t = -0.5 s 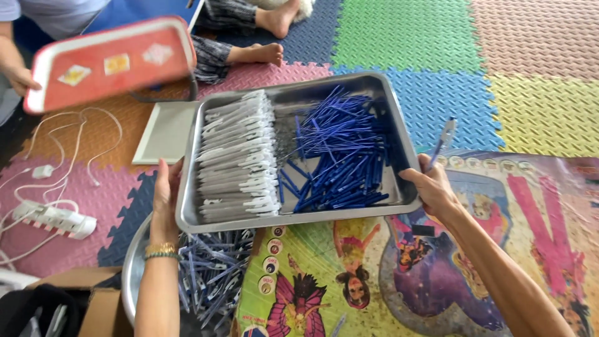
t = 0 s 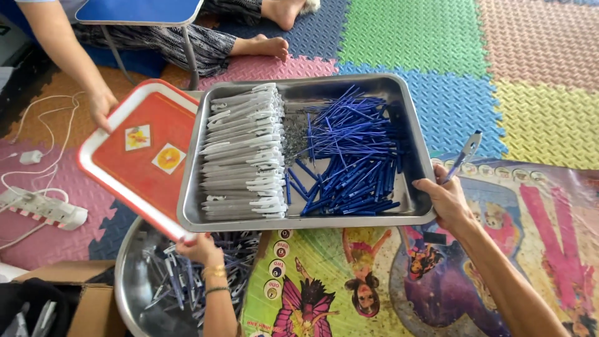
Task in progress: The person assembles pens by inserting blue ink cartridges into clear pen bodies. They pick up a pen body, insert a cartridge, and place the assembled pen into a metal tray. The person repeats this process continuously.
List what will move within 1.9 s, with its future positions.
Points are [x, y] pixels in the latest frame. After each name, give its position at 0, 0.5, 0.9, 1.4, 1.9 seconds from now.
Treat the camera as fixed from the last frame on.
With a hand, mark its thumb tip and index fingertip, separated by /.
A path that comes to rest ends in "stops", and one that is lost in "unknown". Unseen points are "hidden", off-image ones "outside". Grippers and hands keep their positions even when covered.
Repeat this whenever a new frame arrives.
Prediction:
metal tray of pen parts: [305, 153] [297, 152] [290, 144] [277, 138] [220, 108]
red and white plastic tray: [161, 159] [160, 193] [119, 197] [67, 241] outside
assembled blue ink pen: [462, 157] [443, 162] [426, 153] [400, 142] [335, 116]
left hand: [197, 225]/[180, 235] [175, 261]/[171, 254] [112, 306]/[101, 298] unknown
right hand: [410, 181]/[416, 171] [403, 189]/[405, 174] [384, 183]/[394, 175] [364, 177]/[369, 165] [315, 135]/[313, 141]

